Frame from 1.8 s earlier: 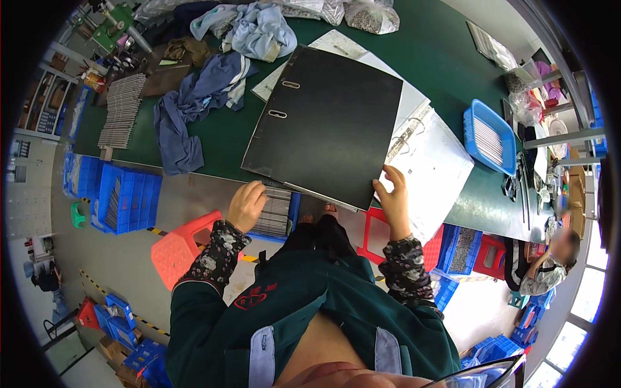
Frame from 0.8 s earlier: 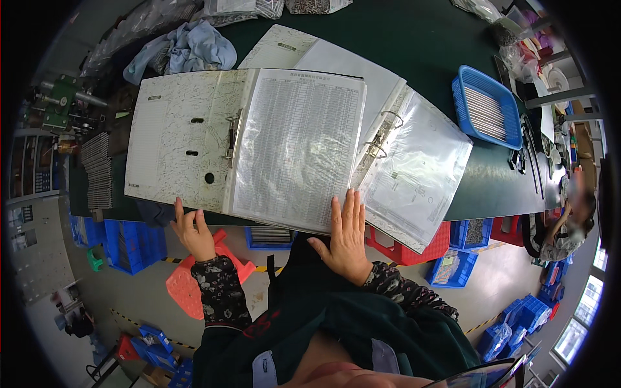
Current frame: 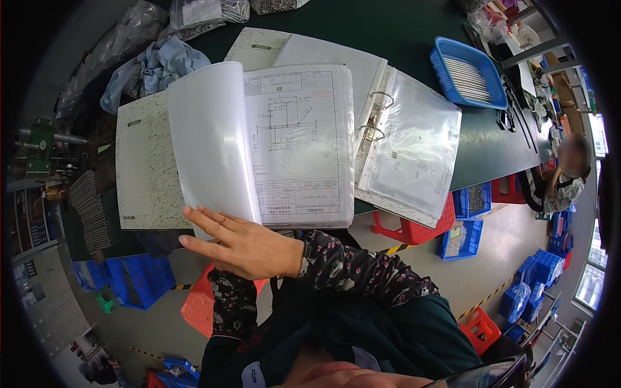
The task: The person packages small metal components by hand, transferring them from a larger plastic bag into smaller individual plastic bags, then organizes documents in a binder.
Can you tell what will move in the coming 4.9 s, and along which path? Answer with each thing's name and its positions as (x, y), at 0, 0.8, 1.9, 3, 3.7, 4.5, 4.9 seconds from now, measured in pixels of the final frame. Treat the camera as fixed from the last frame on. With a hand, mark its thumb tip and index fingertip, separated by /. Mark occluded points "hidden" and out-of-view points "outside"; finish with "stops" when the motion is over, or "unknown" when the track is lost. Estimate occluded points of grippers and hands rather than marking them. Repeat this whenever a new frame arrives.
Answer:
black lever arch binder: (243, 147) (236, 150) (214, 154) (184, 157) (223, 135) (224, 122) (229, 124)
left hand: (218, 225)/(200, 213) (225, 221)/(226, 217) (180, 217)/(185, 217) (197, 181)/(196, 179) (203, 127)/(209, 125) (237, 139)/(232, 138) (234, 138)/(229, 139)
right hand: (225, 264)/(187, 234) (294, 210)/(326, 169) (339, 182)/(344, 157) (224, 164)/(195, 130) (258, 161)/(239, 132) (279, 161)/(262, 131) (333, 164)/(336, 130)

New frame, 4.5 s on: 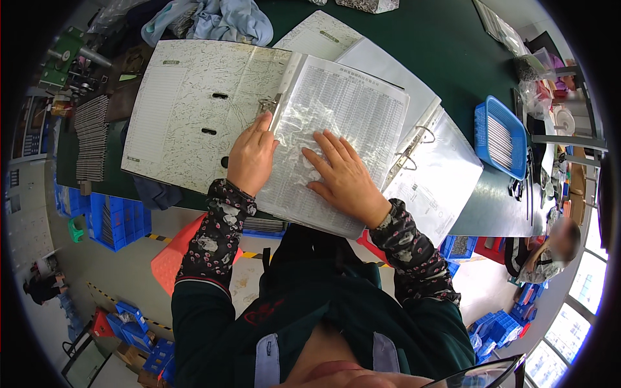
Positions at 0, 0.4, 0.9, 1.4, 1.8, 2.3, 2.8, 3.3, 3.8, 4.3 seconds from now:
black lever arch binder: (272, 126) (277, 133) (302, 132) (307, 134) (307, 134) (299, 131) (295, 134) (289, 128) (283, 120) (283, 119)
left hand: (274, 142)/(270, 140) (273, 141)/(268, 140) (332, 192)/(329, 198) (321, 181)/(317, 187) (306, 173)/(304, 179) (263, 195)/(259, 199) (202, 212)/(205, 209) (203, 196)/(206, 195) (175, 159)/(173, 164) (178, 158)/(176, 162)
right hand: (312, 184)/(306, 149) (364, 206)/(380, 176) (341, 225)/(380, 185) (335, 231)/(355, 189) (339, 228)/(368, 185) (326, 227)/(366, 185) (324, 230)/(362, 187) (317, 204)/(367, 170) (330, 195)/(373, 172) (335, 202)/(373, 183)

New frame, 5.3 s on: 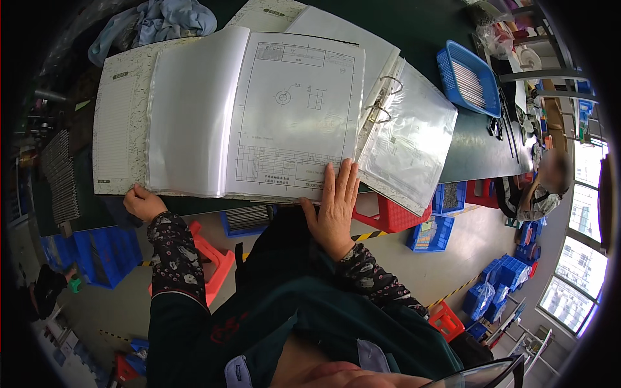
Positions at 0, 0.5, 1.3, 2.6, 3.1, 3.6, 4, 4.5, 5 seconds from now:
black lever arch binder: (233, 116) (232, 118) (253, 96) stops
left hand: (136, 184)/(134, 188) (130, 199)/(135, 200) (348, 182)/(348, 184) (365, 157)/(365, 160) (367, 150)/(367, 153) (362, 146)/(361, 146) stops
right hand: (304, 199)/(333, 164) (320, 221)/(323, 194) (351, 185)/(345, 168) (362, 160)/(365, 149) (366, 152)/(366, 139) (362, 150)/(363, 138) stops

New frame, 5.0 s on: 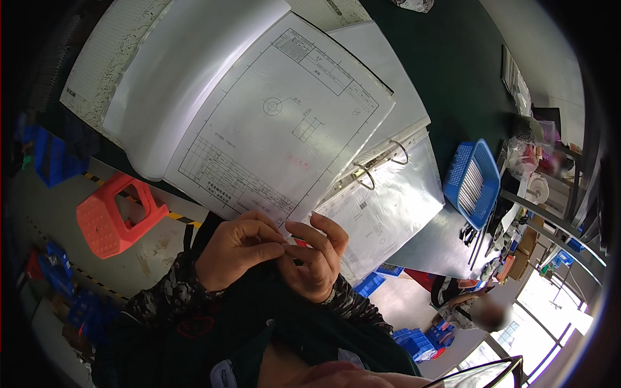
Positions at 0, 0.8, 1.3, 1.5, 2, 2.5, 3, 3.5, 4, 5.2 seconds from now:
left hand: (279, 249)/(283, 244) (276, 246)/(279, 242) (280, 242)/(281, 239) (276, 239)/(278, 238) (272, 243)/(272, 242) (271, 259)/(267, 253) (266, 260)/(265, 252) (263, 258)/(260, 251) (258, 256)/(255, 248) (238, 266)/(239, 256)
right hand: (283, 245)/(291, 245) (281, 244)/(289, 243) (284, 241)/(290, 239) (283, 239)/(287, 236) (280, 245)/(277, 234) (278, 251)/(276, 244) (272, 253)/(274, 248) (263, 254)/(273, 249) (261, 249)/(265, 239) (247, 258)/(253, 254)

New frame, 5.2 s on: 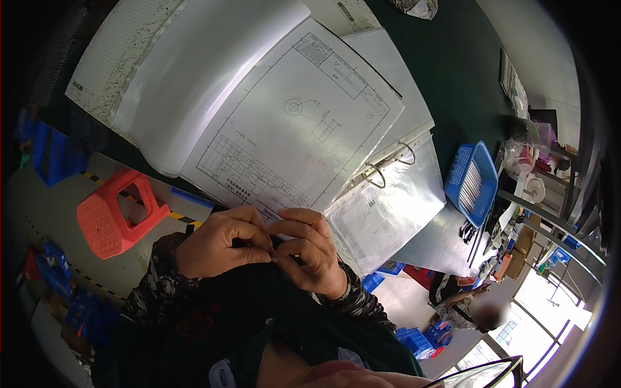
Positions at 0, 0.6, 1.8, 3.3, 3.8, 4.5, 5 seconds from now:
black lever arch binder: (231, 99) (231, 99) (231, 99) (224, 68) (214, 82) (217, 61) (211, 110)
left hand: (265, 262)/(267, 253) (273, 224)/(277, 225) (227, 181)/(236, 179) (178, 306)/(174, 303) (207, 360)/(209, 360) (191, 336)/(191, 338) (163, 313)/(163, 314)
right hand: (274, 255)/(282, 251) (293, 243)/(294, 237) (300, 255)/(300, 251) (260, 255)/(259, 218) (264, 250)/(268, 223) (75, 131)/(56, 112) (87, 253)/(85, 221)

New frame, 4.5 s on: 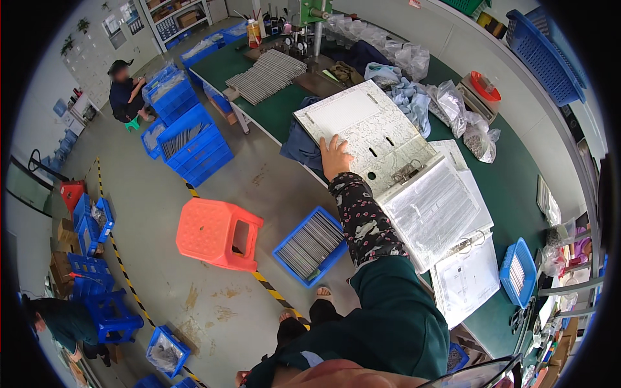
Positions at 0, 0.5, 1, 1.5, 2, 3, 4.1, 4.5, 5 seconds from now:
black lever arch binder: (403, 177) (425, 189) (445, 229) (452, 221) (445, 225) (408, 204) (412, 200) (412, 198) (423, 204)
left hand: (238, 358)/(236, 360) (240, 320)/(239, 321) (334, 226)/(334, 225) (368, 199)/(366, 200) (361, 215)/(359, 215) (259, 249)/(257, 250) (255, 249)/(252, 249) (251, 253)/(248, 253) (260, 253)/(258, 252)
right hand: (328, 156)/(324, 136) (374, 198)/(403, 185) (445, 299)/(431, 295) (449, 277)/(440, 274) (446, 285)/(453, 277) (414, 261)/(447, 266) (416, 258)/(454, 266) (419, 259)/(453, 264) (422, 252)/(446, 238)

